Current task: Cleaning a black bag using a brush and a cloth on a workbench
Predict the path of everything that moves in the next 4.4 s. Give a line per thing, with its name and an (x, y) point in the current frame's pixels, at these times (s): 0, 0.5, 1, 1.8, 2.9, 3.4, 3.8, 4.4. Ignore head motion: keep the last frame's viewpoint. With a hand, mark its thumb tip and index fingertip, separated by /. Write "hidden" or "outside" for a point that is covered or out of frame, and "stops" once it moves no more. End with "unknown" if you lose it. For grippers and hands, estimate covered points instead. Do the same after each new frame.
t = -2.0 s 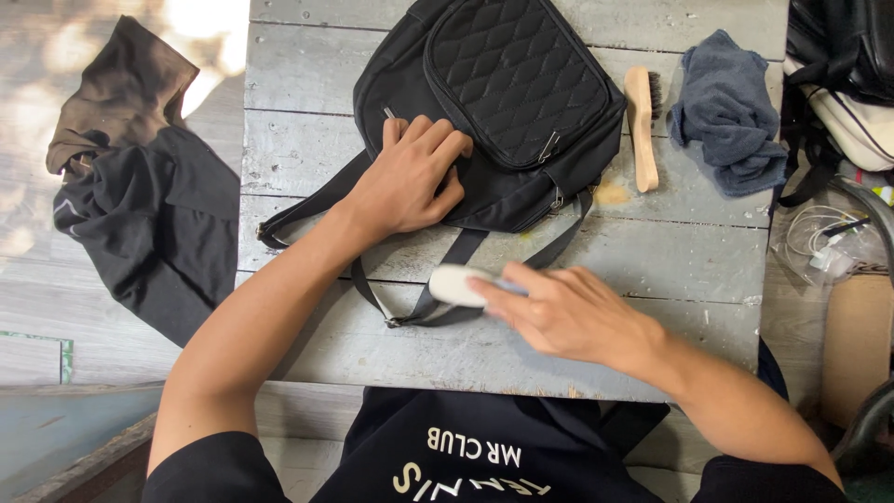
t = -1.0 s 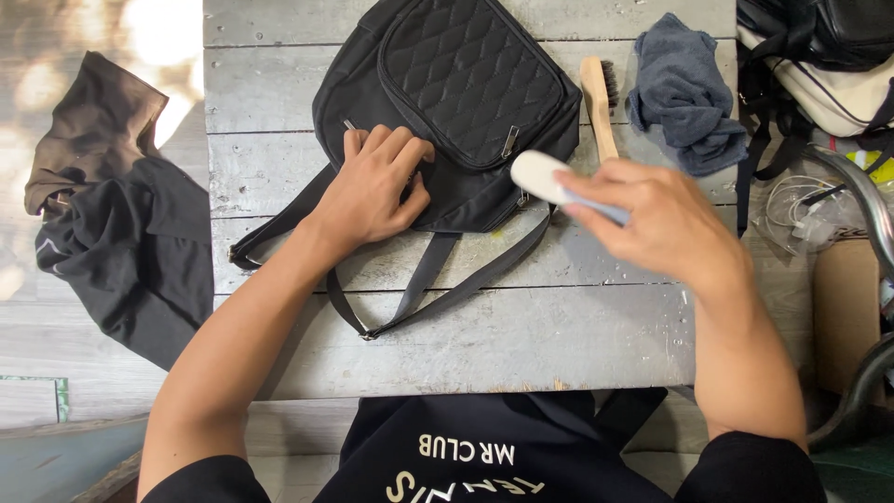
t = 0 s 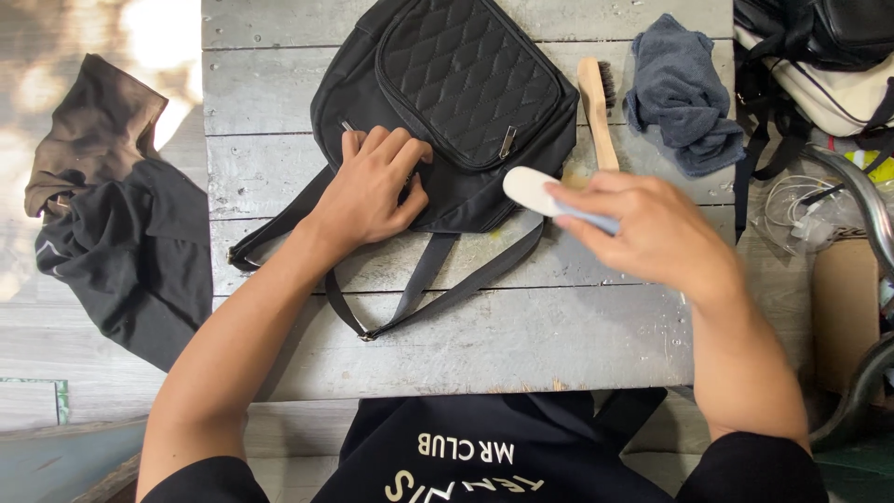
black quilted backpack: (444, 110) (441, 109) (444, 109) (445, 105) (444, 110) (444, 105) (446, 101) (452, 48)
white brush with grey handle: (559, 201) (519, 230) (511, 237) (512, 218) (509, 205) (490, 242) (667, 68) (667, 65)
left hand: (415, 180)/(424, 163) (418, 182)/(426, 162) (420, 183)/(428, 161) (421, 184)/(429, 162) (421, 183)/(429, 161) (430, 185)/(431, 161) (405, 226)/(419, 169) (370, 116)/(369, 84)
right hand: (563, 220)/(544, 188) (526, 255)/(506, 238) (518, 257)/(500, 242) (520, 234)/(503, 213) (516, 222)/(500, 198) (496, 254)/(472, 229) (656, 88)/(689, 41) (653, 83)/(686, 37)

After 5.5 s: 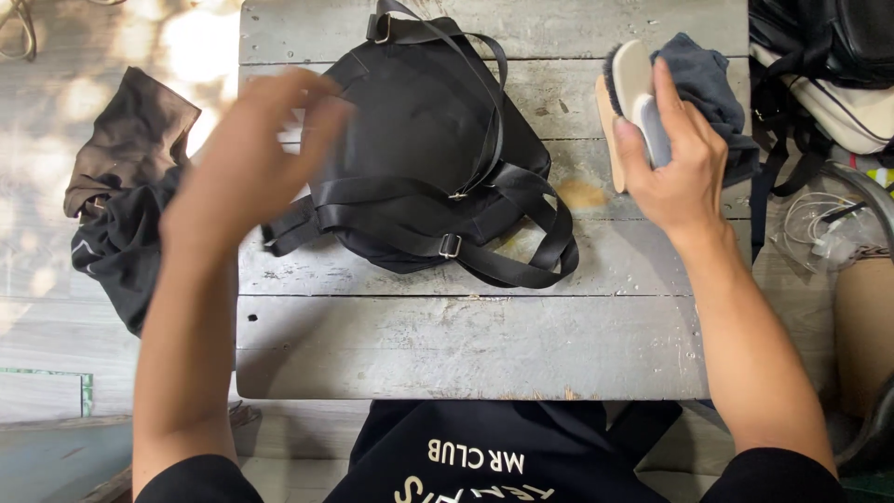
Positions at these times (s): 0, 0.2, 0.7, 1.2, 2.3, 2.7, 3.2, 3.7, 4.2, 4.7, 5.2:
black quilted backpack: (426, 151) (418, 150) (414, 142) (431, 144) (450, 150) (451, 152) (451, 153) (452, 157) (448, 161) (455, 161) (461, 159)
white brush with grey handle: (643, 109) (617, 133) (558, 213) (589, 254) (564, 181) (503, 229) (482, 269) (538, 175) (531, 125) (453, 171) (419, 200)
left hand: (341, 116)/(341, 103) (469, 197)/(452, 156) (184, 58)/(176, 93) (418, 246)/(411, 226) (474, 297)/(499, 274) (416, 219)/(412, 223) (423, 151)/(415, 109) (391, 141)/(392, 113) (369, 132)/(386, 113) (353, 146)/(385, 111) (347, 152)/(371, 98)
right hand: (625, 123)/(666, 65) (584, 163)/(614, 142) (571, 230)/(572, 207) (616, 272)/(648, 263) (557, 210)/(550, 168) (512, 251)/(492, 226) (498, 296)/(466, 260) (538, 199)/(524, 151) (530, 139)/(522, 103) (450, 187)/(441, 151) (424, 217)/(399, 190)

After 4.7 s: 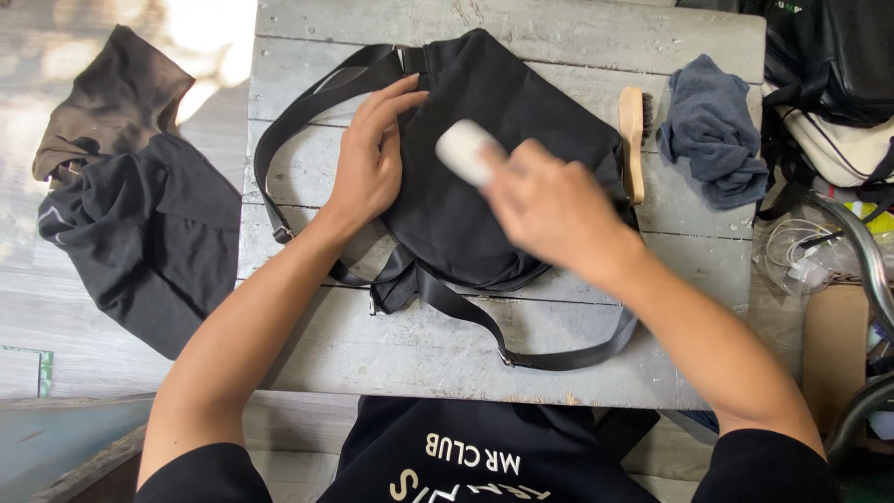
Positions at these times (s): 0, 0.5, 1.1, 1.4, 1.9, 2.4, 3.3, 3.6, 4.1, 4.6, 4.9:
white brush with grey handle: (489, 168) (452, 194) (464, 137) (418, 213) (449, 177) (500, 131) (508, 171) (457, 271) (529, 210) (602, 168) (582, 182)
left hand: (387, 132)/(426, 99) (377, 137)/(412, 84) (370, 123)/(403, 89) (369, 123)/(400, 91) (371, 124)/(401, 93) (369, 117)/(402, 94) (369, 122)/(408, 99) (371, 117)/(412, 101) (373, 120)/(414, 104) (433, 125)/(428, 105) (434, 125)/(430, 107)
right hand: (485, 184)/(478, 146) (457, 212)/(431, 182) (464, 154)/(457, 117) (428, 235)/(403, 197) (447, 188)/(427, 160) (495, 146)/(497, 108) (511, 187)/(509, 152) (470, 290)/(442, 260) (536, 231)/(519, 189) (589, 183)/(592, 143) (573, 202)/(570, 152)

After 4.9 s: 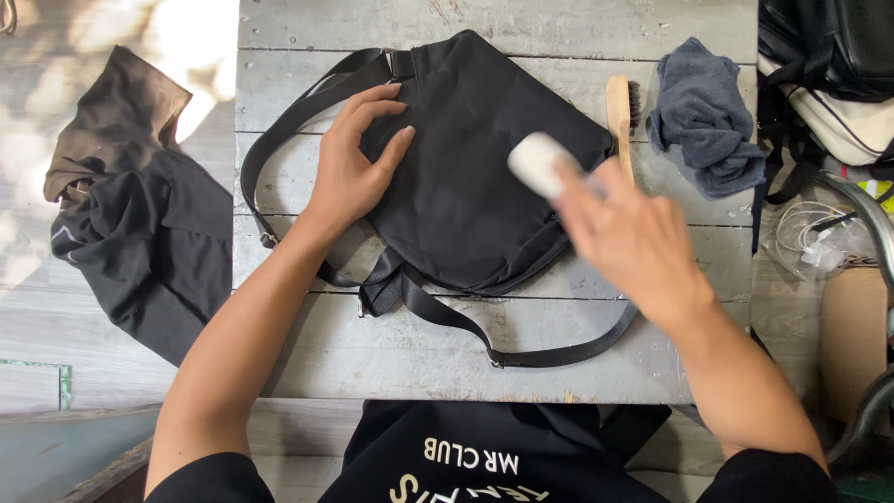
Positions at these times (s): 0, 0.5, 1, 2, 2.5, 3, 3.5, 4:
white brush with grey handle: (563, 179) (524, 181) (659, 61) (645, 113) stops
blue-grey cloth: (703, 117) (703, 117) (703, 117) (703, 91) (619, 62) (408, 145) (436, 167) (487, 140)
left hand: (410, 129)/(405, 111) (433, 190)/(432, 117) (449, 180)/(451, 121) (429, 161)/(428, 121) (396, 137)/(403, 103) (363, 161)/(400, 102) (381, 135)/(407, 101) (370, 142)/(406, 101)
right hand: (555, 200)/(550, 149) (536, 219)/(514, 197) (649, 111)/(679, 65) (688, 112)/(737, 79) (635, 101)/(627, 29) (403, 168)/(425, 155) (432, 179)/(453, 175) (488, 163)/(506, 148)

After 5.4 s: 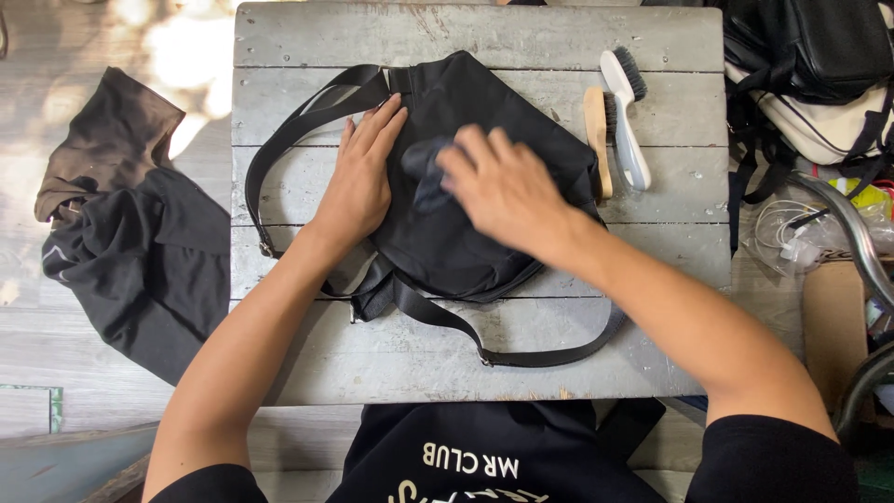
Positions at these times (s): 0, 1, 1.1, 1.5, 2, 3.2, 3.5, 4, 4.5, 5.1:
blue-grey cloth: (436, 168) (460, 72) (441, 85) (393, 220) (389, 237) (460, 101) (410, 167) (390, 213) (398, 197) (397, 215)
left hand: (371, 165)/(405, 113) (381, 144)/(395, 100) (378, 141)/(392, 97) (383, 148)/(394, 100) (386, 146)/(394, 101) (382, 145)/(391, 112) (386, 145)/(394, 105) stops
right hand: (445, 181)/(448, 160) (473, 86)/(465, 58) (457, 106)/(449, 77) (403, 219)/(388, 206) (408, 248)/(399, 235) (483, 103)/(485, 97) (421, 177)/(420, 155) (402, 212)/(410, 207) (410, 189)/(415, 185) (407, 214)/(419, 213)

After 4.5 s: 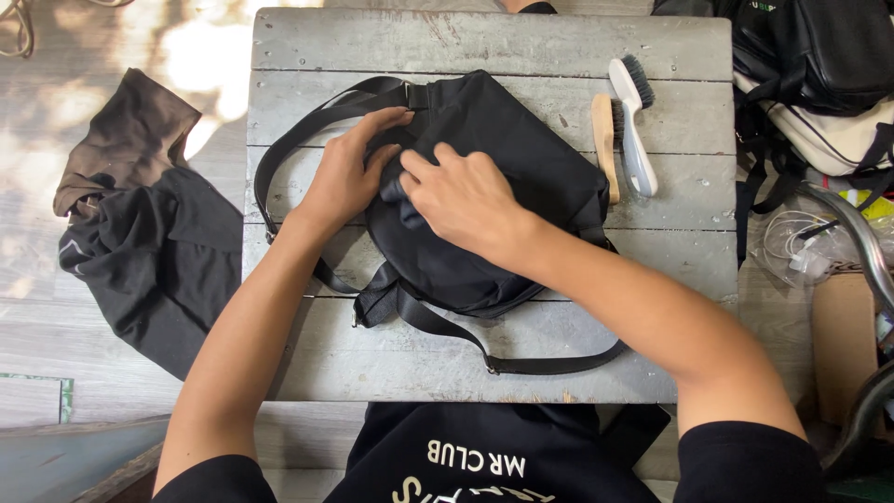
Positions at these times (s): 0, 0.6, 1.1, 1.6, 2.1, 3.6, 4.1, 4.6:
black quilted backpack: (483, 191) (486, 195) (488, 195) (486, 192) (493, 178) (492, 186) (490, 180) (500, 184)
blue-grey cloth: (408, 198) (406, 216) (386, 246) (425, 268) (470, 263) (415, 185) (708, 29) (691, 82)
left hand: (399, 147)/(408, 108) (401, 148)/(410, 110) (393, 149)/(406, 115) (396, 147)/(405, 113) (401, 144)/(410, 111) (402, 144)/(416, 111) (458, 210)/(467, 167) (483, 251)/(517, 211)
right hand: (420, 191)/(424, 187) (416, 215)/(428, 215) (406, 230)/(399, 235) (452, 260)/(430, 255) (482, 276)/(468, 252) (423, 193)/(429, 194) (704, 21)/outside (661, 114)/(678, 137)

